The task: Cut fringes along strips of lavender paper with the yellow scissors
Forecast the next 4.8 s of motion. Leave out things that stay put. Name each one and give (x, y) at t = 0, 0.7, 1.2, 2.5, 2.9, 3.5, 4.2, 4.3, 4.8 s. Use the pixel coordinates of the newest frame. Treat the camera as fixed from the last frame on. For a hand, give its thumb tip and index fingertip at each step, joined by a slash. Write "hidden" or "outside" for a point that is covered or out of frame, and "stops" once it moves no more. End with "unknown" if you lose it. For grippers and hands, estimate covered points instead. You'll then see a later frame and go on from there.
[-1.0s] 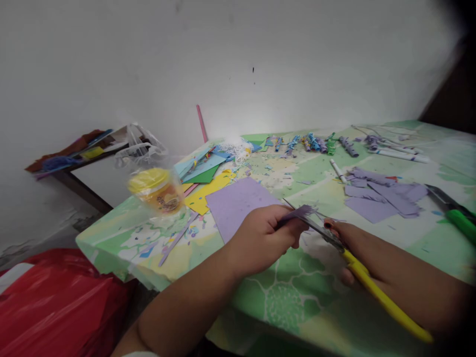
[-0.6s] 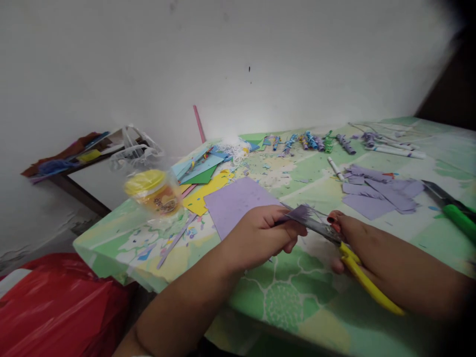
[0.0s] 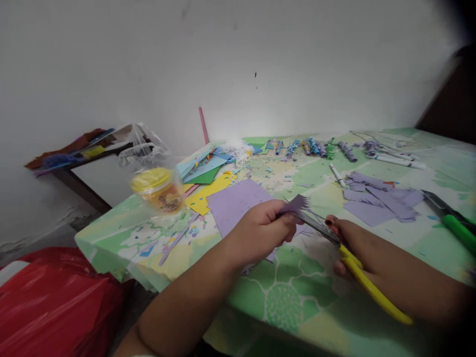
fringed lavender paper strip: (295, 204) (301, 215) (292, 204) (298, 208) (294, 206) (304, 214) (301, 216) (302, 215) (296, 206)
left hand: (299, 218)/(295, 228) (309, 228)/(305, 240) (295, 217)/(293, 234) (299, 218)/(295, 238) (292, 221)/(295, 235) (296, 229)/(296, 246) (297, 234)/(296, 246) (301, 234)/(298, 248) (302, 221)/(293, 237)

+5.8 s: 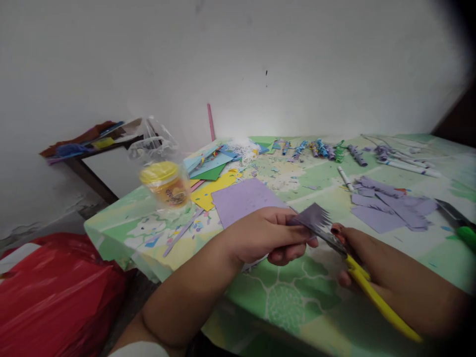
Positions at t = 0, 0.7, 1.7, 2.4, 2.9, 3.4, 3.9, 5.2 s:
yellow-handled scissors: (347, 257) (346, 257) (348, 254) (349, 258) (348, 247) (350, 259) (351, 263) (348, 258)
fringed lavender paper strip: (312, 216) (316, 221) (313, 215) (316, 215) (308, 199) (320, 210) (321, 209) (318, 208)
left hand: (315, 234)/(313, 245) (310, 237)/(306, 249) (304, 234)/(306, 247) (322, 232)/(316, 242) (307, 212)/(307, 230) (312, 228)/(302, 247) (314, 227)/(296, 245) (314, 231)/(296, 245)
right hand: (330, 269)/(324, 245) (329, 271)/(323, 239) (332, 265)/(323, 239) (335, 268)/(327, 250) (332, 257)/(327, 238) (333, 271)/(323, 254) (335, 279)/(316, 254) (327, 267)/(333, 263)

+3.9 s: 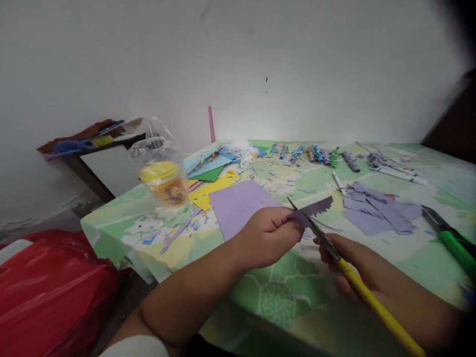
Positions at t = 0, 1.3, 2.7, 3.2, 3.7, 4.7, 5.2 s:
fringed lavender paper strip: (312, 209) (309, 208) (317, 227) (305, 206) (312, 212) stops
left hand: (305, 226)/(288, 242) (305, 229)/(288, 242) (314, 236)/(289, 253) (297, 222)/(288, 238) (301, 230)/(288, 245) (303, 228)/(303, 243) (302, 234)/(299, 249)
right hand: (324, 275)/(308, 253) (318, 266)/(323, 262) (324, 273)/(317, 247) (320, 268)/(318, 250) (321, 270)/(320, 259) (322, 270)/(321, 258) (322, 278)/(318, 262)

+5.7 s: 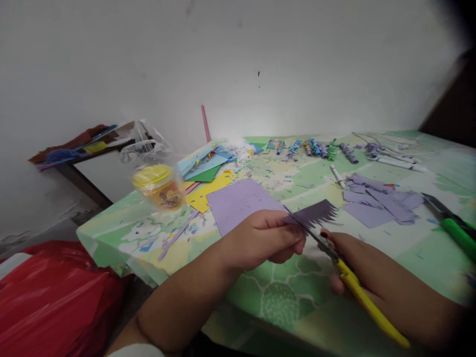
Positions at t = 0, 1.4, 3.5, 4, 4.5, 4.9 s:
left hand: (308, 230)/(293, 252) (307, 225)/(291, 244) (299, 226)/(300, 239) (302, 224)/(296, 243) (296, 221)/(298, 237) (296, 228)/(299, 243)
right hand: (320, 273)/(322, 262) (318, 268)/(324, 257) (322, 268)/(323, 257) (319, 267)/(327, 255) (320, 267)/(322, 252) (318, 266)/(321, 253)

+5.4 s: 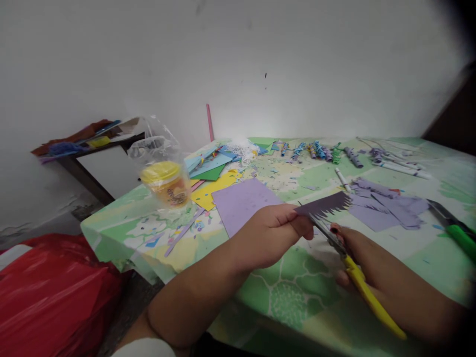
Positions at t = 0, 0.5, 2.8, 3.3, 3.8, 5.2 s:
yellow-handled scissors: (347, 259) (345, 260) hidden (418, 215) (384, 218) (341, 244)
fringed lavender paper strip: (326, 205) (332, 212) hidden (353, 230) (324, 209) (307, 205)

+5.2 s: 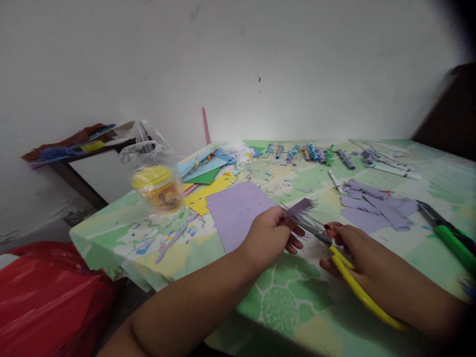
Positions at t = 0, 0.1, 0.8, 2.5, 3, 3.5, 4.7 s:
yellow-handled scissors: (332, 247) (333, 247) (336, 248) hidden (338, 262) hidden (340, 267)
fringed lavender paper strip: (298, 208) (300, 207) (301, 210) (312, 209) (312, 211) (297, 200) (314, 218)
left hand: (291, 225)/(297, 225) (291, 224)/(296, 226) (298, 221)/(297, 231) (305, 233)/(295, 235) (307, 235)/(294, 238) (299, 229)/(289, 228) (309, 245)/(296, 245)
right hand: (319, 256)/(321, 235) (319, 257)/(322, 236) (321, 258)/(329, 247) unknown

